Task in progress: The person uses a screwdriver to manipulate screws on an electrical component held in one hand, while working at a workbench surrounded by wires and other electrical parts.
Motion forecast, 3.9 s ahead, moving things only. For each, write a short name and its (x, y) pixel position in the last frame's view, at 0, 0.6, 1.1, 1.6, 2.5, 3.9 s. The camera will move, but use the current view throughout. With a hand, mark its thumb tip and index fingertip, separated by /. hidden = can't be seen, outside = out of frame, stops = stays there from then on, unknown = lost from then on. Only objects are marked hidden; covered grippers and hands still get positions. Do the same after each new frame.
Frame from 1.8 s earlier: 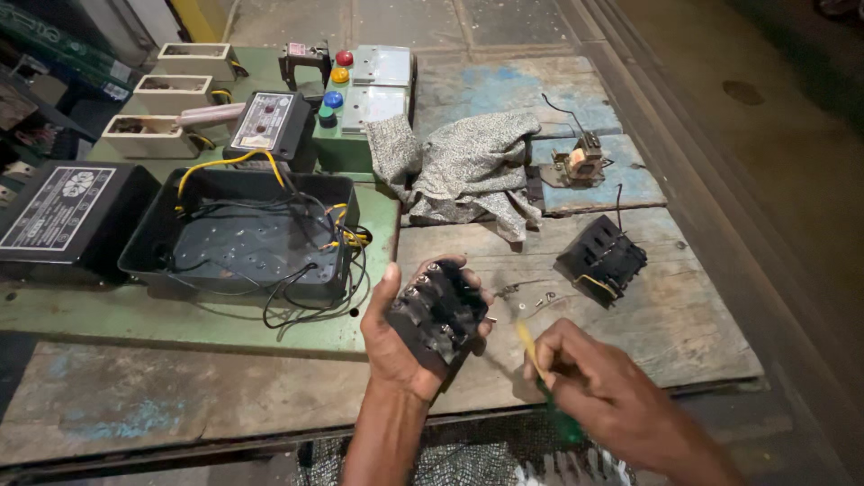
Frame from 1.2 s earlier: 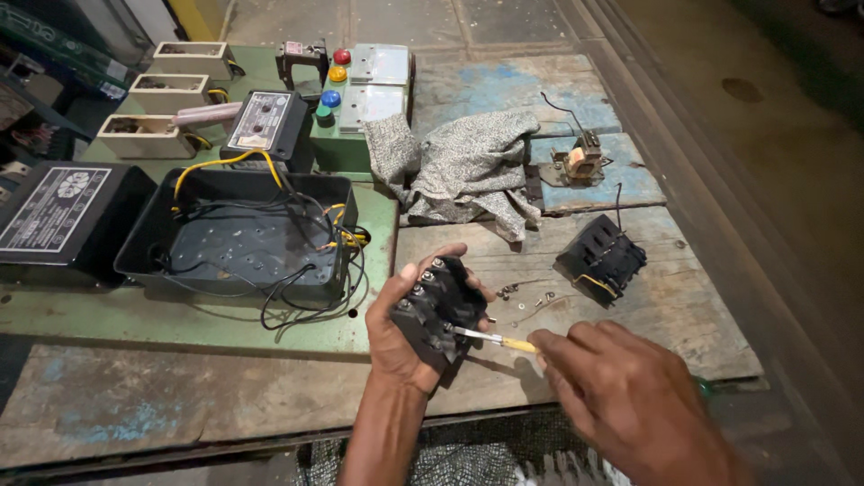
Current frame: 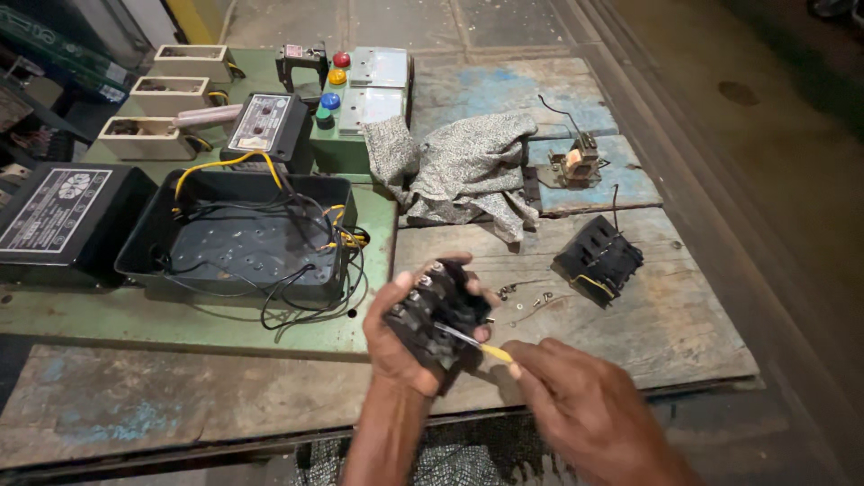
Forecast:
black contactor terminal block: (437, 316) (441, 313) (437, 313) (444, 314) (447, 324) (472, 298)
green-handled screwdriver with yellow shaft: (501, 355) (523, 361) (515, 356) (528, 354) (546, 335) (609, 316)
left hand: (399, 276)/(462, 258) (405, 274)/(463, 252) (400, 272)/(459, 252) (416, 279)/(464, 249) (443, 272)/(451, 253) (465, 281)/(445, 264)
right hand: (523, 375)/(504, 345) (553, 392)/(546, 358) (541, 378)/(527, 342) (555, 388)/(549, 347) (573, 367)/(566, 333) (578, 306)/(562, 301)

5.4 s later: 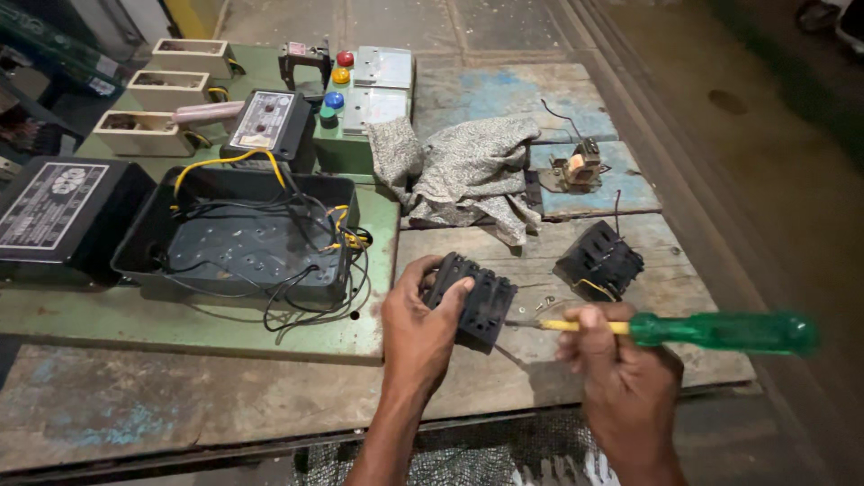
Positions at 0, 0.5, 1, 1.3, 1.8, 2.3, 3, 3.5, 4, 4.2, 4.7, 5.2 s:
black contactor terminal block: (473, 301) (473, 303) (478, 305) (477, 306) (472, 305) (472, 301) (474, 301) (473, 301) (472, 302) (465, 293) (448, 275) (442, 276)
green-handled screwdriver with yellow shaft: (621, 328) (646, 349) (609, 335) (613, 335) (669, 343) (622, 325) (593, 332) (554, 326) (604, 296) (580, 304) (561, 333) (573, 335)
left hand: (468, 284)/(449, 262) (467, 285)/(446, 265) (468, 283)/(448, 262) (467, 280)/(447, 261) (463, 280)/(442, 262) (460, 282)/(440, 258) (461, 279)/(442, 257) (462, 279)/(444, 261) (458, 278)/(444, 260) (447, 275)/(430, 260) (428, 272)/(420, 249) (428, 279)/(414, 255)
right hand: (589, 319)/(568, 324) (608, 331)/(595, 332) (573, 320)/(574, 322) (620, 323)/(580, 327) (629, 326)/(614, 330) (588, 310)/(567, 316) (560, 315)/(549, 321) (525, 331)/(528, 319) (573, 311)/(569, 300) (576, 327)/(562, 311) (561, 356)/(572, 296) (573, 359)/(584, 308)

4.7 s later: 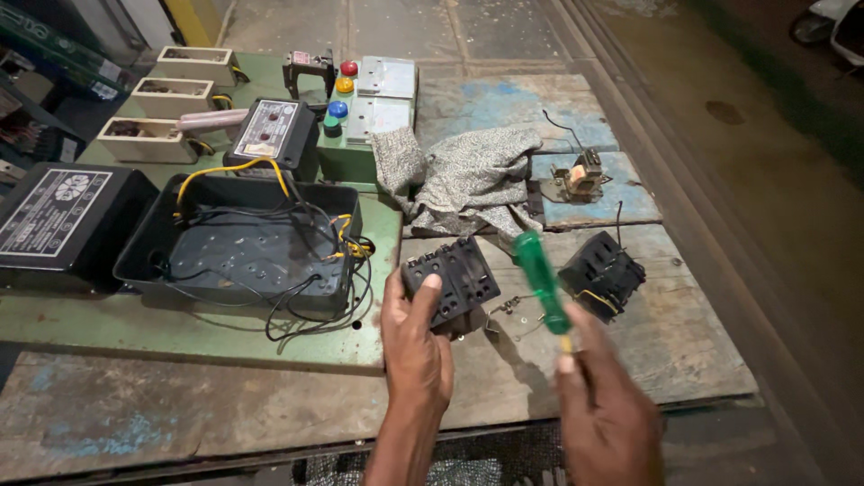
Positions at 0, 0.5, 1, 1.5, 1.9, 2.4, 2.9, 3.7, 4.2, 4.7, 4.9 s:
black contactor terminal block: (452, 283) (447, 284) (447, 290) (463, 299) (510, 307) (535, 318) (510, 313) (494, 309) stops
green-handled screwdriver with yellow shaft: (566, 343) (577, 346) (536, 355) (664, 310) (595, 310) (578, 385) (525, 257) (548, 311) (542, 309) (557, 282) (542, 316)
left hand: (433, 280)/(425, 257) (433, 288)/(419, 263) (440, 293)/(422, 265) (480, 335)/(455, 277) (520, 372)/(545, 333) (518, 376)/(465, 299) (463, 310)/(487, 270) (459, 307)/(468, 255) (470, 305)/(476, 265) stops
right hand: (565, 367)/(577, 306) (578, 370)/(588, 318) (541, 376)/(540, 317) (654, 336)/(653, 306) (605, 318)/(569, 304) (551, 343)/(533, 323) (519, 332)/(525, 301) (578, 335)/(569, 310) (584, 335)/(589, 332) (592, 313)/(584, 286) (584, 349)/(568, 321)

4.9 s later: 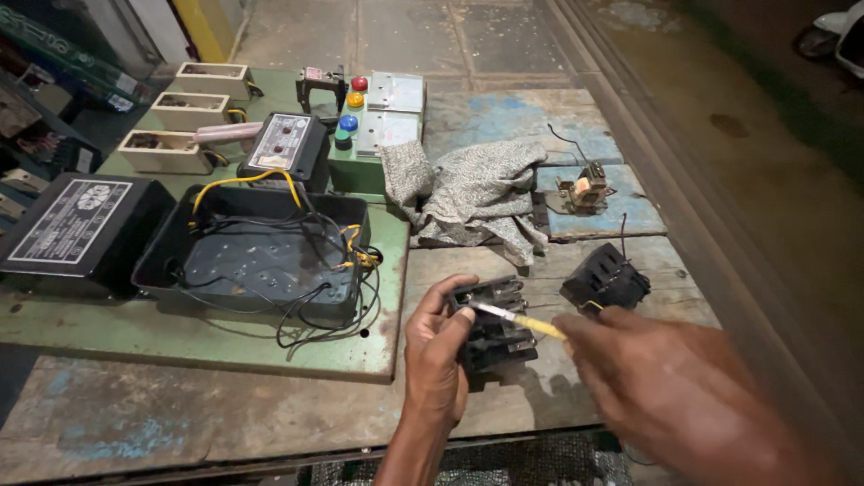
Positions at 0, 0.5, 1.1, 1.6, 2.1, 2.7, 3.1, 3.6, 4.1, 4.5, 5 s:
black contactor terminal block: (497, 327) (494, 330) (495, 326) (493, 326) (495, 329) (496, 336) (502, 340) (498, 346) (501, 345) (500, 349) (503, 355)
green-handled screwdriver with yellow shaft: (544, 328) (535, 327) (533, 332) (536, 330) (533, 330) (541, 342) (609, 275) (559, 327) stops
left hand: (471, 311)/(473, 276) (490, 314)/(480, 279) (480, 310)/(472, 278) (486, 313)/(476, 276) (491, 316)/(479, 280) (491, 320)/(475, 276) (467, 320)/(491, 283) (458, 308)/(490, 290) (465, 310)/(492, 290) (473, 311)/(495, 295) (471, 298)/(500, 302)
right hand: (585, 361)/(569, 332) (585, 364)/(578, 350) (570, 372)/(566, 350) (568, 370)/(569, 341) (564, 365)/(559, 336) (565, 370)/(562, 350) (614, 300)/(583, 293) (588, 344)/(592, 343) (586, 357)/(604, 356) (587, 365)/(599, 358) (579, 348)/(607, 362)

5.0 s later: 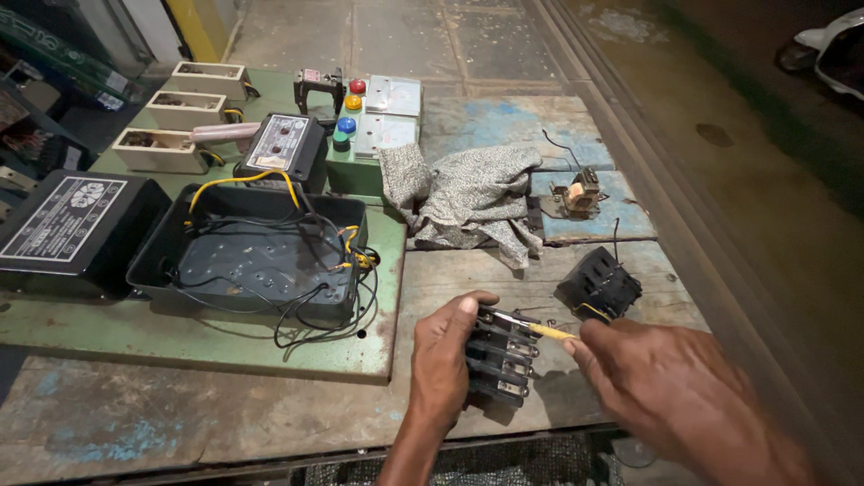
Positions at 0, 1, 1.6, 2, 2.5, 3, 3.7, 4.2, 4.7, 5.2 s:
black contactor terminal block: (501, 358) (506, 362) (512, 361) (507, 359) (506, 358) (497, 354) (495, 348) (492, 343) stops
green-handled screwdriver with yellow shaft: (555, 333) (565, 346) (565, 349) (572, 357) (562, 357) (552, 354) (541, 352) (536, 348) (532, 338) (535, 335)
left hand: (469, 301)/(498, 305) (481, 306)/(506, 309) (490, 310)/(511, 312) (482, 303)/(507, 307) (481, 304)/(504, 310) (470, 295)/(494, 301) (469, 299)/(478, 294) (468, 300)/(475, 304) (467, 292)/(476, 297) (468, 288)/(476, 299)
right hand: (576, 351)/(603, 365) (581, 370)/(606, 369) (591, 363)/(606, 386) (592, 375)/(609, 380) (584, 382)/(612, 394) (570, 384)/(590, 383) (541, 363)/(568, 369) (543, 362)/(560, 364) (542, 357)/(553, 351) (543, 353)/(557, 340)

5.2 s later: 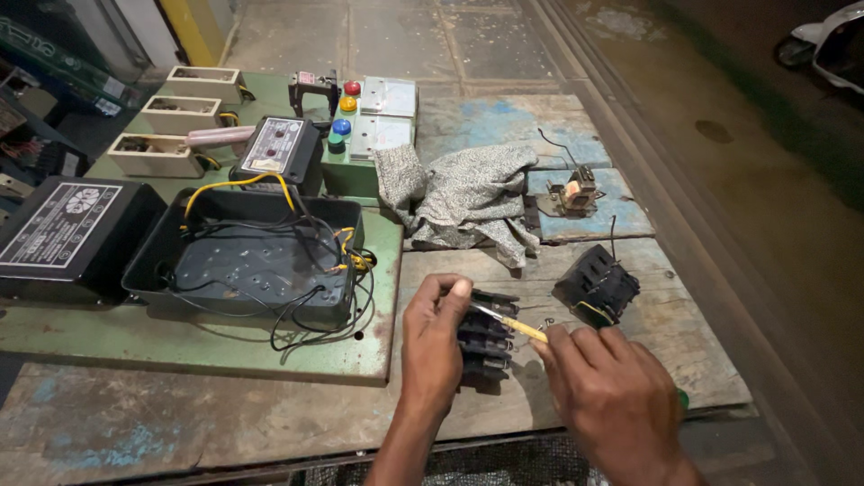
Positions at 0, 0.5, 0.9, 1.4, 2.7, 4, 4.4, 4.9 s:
black contactor terminal block: (486, 335) (485, 338) (477, 336) (481, 339) (491, 346) (496, 354) stops
green-handled screwdriver with yellow shaft: (531, 332) (543, 327) (538, 324) (541, 324) (551, 334) (548, 348) (555, 355) (554, 348)
left hand: (463, 286)/(472, 297) (458, 285)/(470, 298) (450, 293)/(466, 287) (455, 290)/(471, 287) (473, 299)/(493, 302) (481, 306)/(501, 306) stops
right hand: (539, 350)/(553, 337) (556, 352)/(564, 346) (547, 345)/(554, 331) (548, 347)/(553, 325) (567, 356)/(569, 345) (569, 371)/(573, 372) (567, 377)/(581, 368) (567, 371)/(580, 363)

